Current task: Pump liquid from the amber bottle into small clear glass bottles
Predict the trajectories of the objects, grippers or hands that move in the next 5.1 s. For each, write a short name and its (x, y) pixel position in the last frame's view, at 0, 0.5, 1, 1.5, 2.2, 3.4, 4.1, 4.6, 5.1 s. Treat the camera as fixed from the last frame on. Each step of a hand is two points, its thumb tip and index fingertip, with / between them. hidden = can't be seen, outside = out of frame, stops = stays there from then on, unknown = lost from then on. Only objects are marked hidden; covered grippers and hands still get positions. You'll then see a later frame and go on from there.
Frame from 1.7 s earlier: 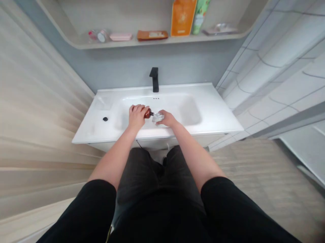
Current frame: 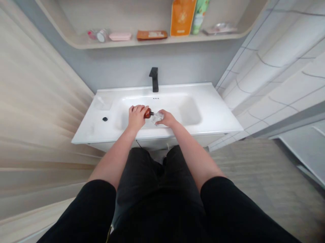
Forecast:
amber bottle with white label: (144, 113) (143, 111) (106, 106) (95, 123) stops
small clear square glass bottle: (158, 118) (157, 117) (158, 116) (157, 116) (157, 115) (167, 149) (167, 169) (166, 176) (165, 181)
white pump top with tube: (92, 129) hidden hidden hidden (85, 133) (134, 160) (164, 172) (162, 187) (161, 187)
left hand: (144, 116)/(149, 107) (147, 116)/(140, 105) (113, 108)/(99, 100) (102, 123)/(84, 116) (93, 132)/(86, 133) (137, 153)/(137, 147) (165, 168)/(164, 166) (160, 182)/(170, 177) (160, 184)/(161, 156)
right hand: (156, 124)/(158, 114) (156, 122)/(158, 112) (156, 122)/(159, 112) (156, 122)/(159, 112) (156, 121)/(159, 111) (164, 158)/(168, 140) (161, 182)/(164, 158) (159, 192)/(161, 162) (160, 198)/(160, 165)

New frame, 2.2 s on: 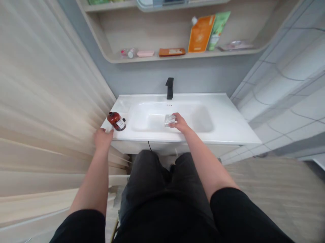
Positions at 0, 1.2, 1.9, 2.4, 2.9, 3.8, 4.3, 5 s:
small clear square glass bottle: (170, 120) (178, 152) (178, 169) (177, 175) (176, 179) (176, 177) (177, 174) (191, 166)
white pump top with tube: (107, 130) (152, 152) (176, 168) (175, 179) (173, 179) (174, 179) (176, 174) (198, 156)
left hand: (112, 130)/(107, 130) (153, 149)/(153, 145) (177, 166)/(176, 165) (172, 178)/(182, 174) (171, 180)/(175, 154) (169, 179)/(173, 149) (184, 180)/(178, 155) (165, 159)/(166, 142)
right hand: (168, 125)/(172, 117) (175, 159)/(180, 144) (171, 180)/(175, 158) (170, 189)/(172, 161) (170, 194)/(172, 164) (170, 193)/(174, 162) (173, 192)/(176, 161) (200, 170)/(190, 149)

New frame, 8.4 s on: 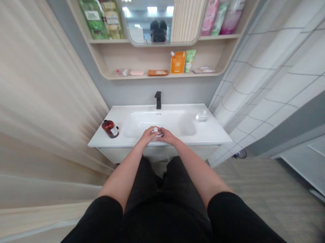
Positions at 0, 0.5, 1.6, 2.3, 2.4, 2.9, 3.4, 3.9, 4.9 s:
amber bottle with white label: (111, 129) (111, 129) (111, 129) (111, 129) (111, 129) (111, 129) (111, 129) (111, 129) (108, 121)
white pump top with tube: (155, 130) (156, 130) (156, 129) (152, 124) (152, 123) (119, 136) (94, 138) (95, 136) (104, 135)
left hand: (160, 132)/(159, 130) (160, 132)/(158, 130) (161, 132)/(156, 128) (156, 126)/(154, 121) (156, 126)/(155, 121) (122, 135)/(118, 134) (97, 136)/(93, 138) (96, 133)/(95, 135) (115, 122)/(105, 118)

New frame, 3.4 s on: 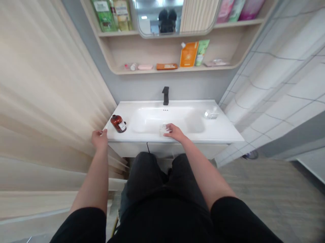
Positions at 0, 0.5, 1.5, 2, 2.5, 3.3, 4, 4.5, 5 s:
amber bottle with white label: (119, 124) (119, 124) (117, 116) (153, 120) (155, 123) (155, 123) stops
white pump top with tube: (103, 132) (104, 130) (113, 130) (117, 129) stops
left hand: (106, 130)/(103, 132) (105, 127)/(104, 129) (123, 117)/(114, 113) (157, 125)/(151, 115) (156, 128)/(155, 118) (155, 127)/(158, 118) stops

